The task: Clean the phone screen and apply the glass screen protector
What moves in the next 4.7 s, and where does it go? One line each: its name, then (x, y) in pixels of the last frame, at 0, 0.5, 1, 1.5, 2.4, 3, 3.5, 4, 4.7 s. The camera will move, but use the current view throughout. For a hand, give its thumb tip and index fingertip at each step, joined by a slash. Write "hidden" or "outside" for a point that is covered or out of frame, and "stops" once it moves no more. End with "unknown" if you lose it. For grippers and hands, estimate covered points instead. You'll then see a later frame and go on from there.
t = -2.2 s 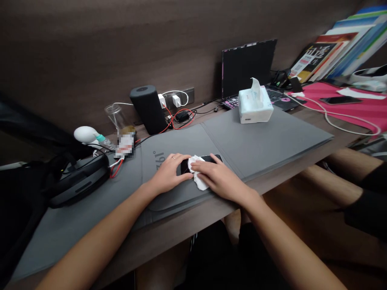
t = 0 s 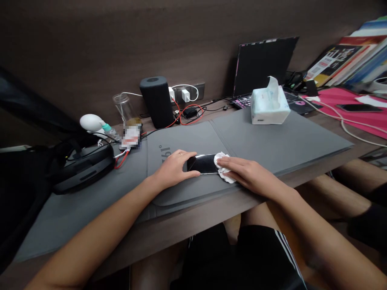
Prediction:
crumpled white tissue: (224, 167) (249, 169) (241, 176) (238, 148) (214, 157) (221, 174) (216, 163) (204, 168) (192, 172)
clear glass screen protector: (209, 164) (209, 164) (209, 162) (205, 147) stops
left hand: (199, 173)/(198, 156) (199, 173)/(199, 158) (199, 173)/(200, 160) (190, 153)/(185, 136) (185, 154)/(193, 148) (186, 154)/(193, 150) (188, 153)/(194, 149) (189, 154)/(194, 152) (187, 152)/(193, 147)
right hand: (227, 173)/(216, 165) (248, 165)/(239, 162) (230, 172)/(224, 162) (231, 137)/(229, 143) (206, 169)/(202, 160) (231, 186)/(212, 172) (223, 170)/(207, 159) (211, 175)/(197, 164) (195, 179)/(184, 170)

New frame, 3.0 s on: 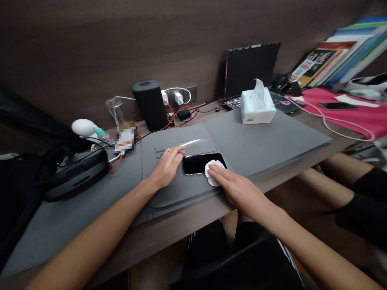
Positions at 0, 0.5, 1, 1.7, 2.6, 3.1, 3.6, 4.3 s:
crumpled white tissue: (214, 172) (207, 161) (198, 166) (187, 170) (206, 170) (208, 158) (198, 170) (213, 160)
left hand: (179, 153)/(186, 149) (181, 153)/(187, 149) (183, 153)/(188, 151) (180, 152)/(186, 147) (181, 152)/(182, 140) (183, 154)/(189, 148) (182, 155)/(190, 149) (182, 155)/(191, 151)
right hand: (223, 182)/(205, 170) (216, 167)/(200, 158) (205, 173)/(190, 163) (189, 178)/(178, 170) (214, 177)/(199, 167) (215, 164)/(200, 156) (205, 178)/(189, 169) (220, 165)/(205, 157)

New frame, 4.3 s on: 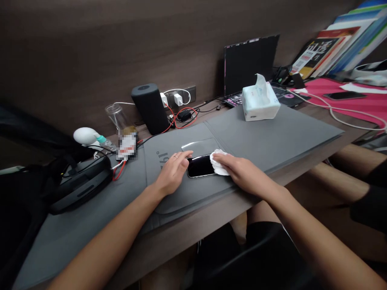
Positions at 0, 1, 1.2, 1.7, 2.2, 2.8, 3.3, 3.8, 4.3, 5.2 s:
crumpled white tissue: (219, 162) (222, 148) (229, 137) (236, 135) stops
clear glass screen protector: (201, 147) (201, 147) (201, 147) (199, 146) (207, 163) stops
left hand: (187, 158)/(195, 153) (182, 155)/(191, 149) (180, 153)/(189, 148) (180, 151)/(186, 145) (197, 164)/(193, 149) (199, 175)/(198, 158) stops
right hand: (226, 166)/(210, 159) (227, 146)/(214, 142) (221, 138)/(214, 133) (206, 150)/(206, 141) (226, 168)/(215, 163) (221, 173)/(212, 168) (221, 173)/(212, 168) (225, 172)/(213, 167) (227, 169)/(218, 160) (235, 163)/(223, 159)

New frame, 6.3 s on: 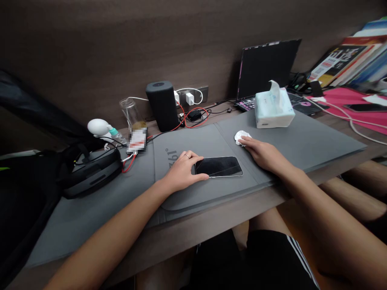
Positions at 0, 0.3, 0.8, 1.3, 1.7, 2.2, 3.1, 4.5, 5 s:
crumpled white tissue: (242, 139) (239, 147) (208, 166) (214, 164) (219, 162) (204, 162) (212, 163) (222, 166) (226, 161)
right hand: (245, 145)/(235, 140) (250, 149)/(237, 145) (220, 176)/(206, 175) (228, 173)/(212, 173) (232, 172)/(216, 171) (212, 171)/(201, 170) (225, 172)/(212, 172) (239, 175)/(223, 175) (237, 170)/(227, 170)

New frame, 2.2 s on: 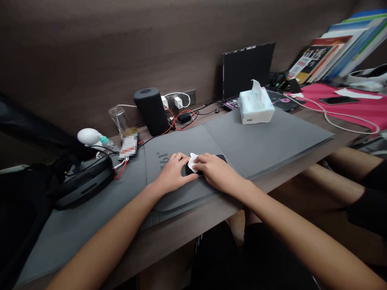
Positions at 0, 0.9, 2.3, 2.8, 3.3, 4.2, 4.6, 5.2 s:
crumpled white tissue: (193, 162) (201, 162) (211, 164) (214, 159) (219, 159) (232, 145) (232, 145) (221, 146)
clear glass screen protector: (206, 164) (206, 164) (206, 164) (206, 164) (206, 164) (205, 164) (205, 163) (201, 149)
left hand: (197, 174)/(196, 163) (197, 175)/(196, 161) (196, 174)/(193, 157) (197, 174)/(194, 160) (197, 174)/(194, 160) (198, 174)/(195, 159) (198, 171)/(195, 158) (184, 155)/(186, 147)
right hand: (202, 170)/(192, 170) (214, 170)/(202, 171) (227, 171)/(212, 173) (225, 166)/(217, 167) (231, 165)/(224, 169) (225, 170)/(217, 160) (225, 167)/(216, 161) (225, 151)/(217, 146)

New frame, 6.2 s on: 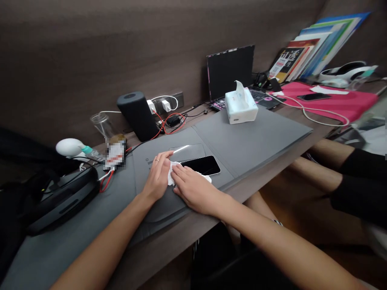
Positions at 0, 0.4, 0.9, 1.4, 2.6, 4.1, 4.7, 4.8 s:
crumpled white tissue: (175, 174) (208, 161) (181, 171) (177, 165) (192, 164) (184, 173) (224, 141) (222, 141)
left hand: (167, 159)/(174, 153) (170, 160)/(177, 154) (176, 163)/(181, 158) (182, 172)/(181, 156) (187, 179)/(195, 166) (166, 157)/(174, 153) (170, 157)/(177, 154) (171, 158)/(177, 154)
right hand: (174, 188)/(169, 172) (214, 174)/(203, 162) (188, 182)/(177, 175) (178, 157)/(175, 160) (200, 158)/(195, 151) (190, 187)/(174, 182) (235, 151)/(221, 146) (224, 151)/(218, 148)

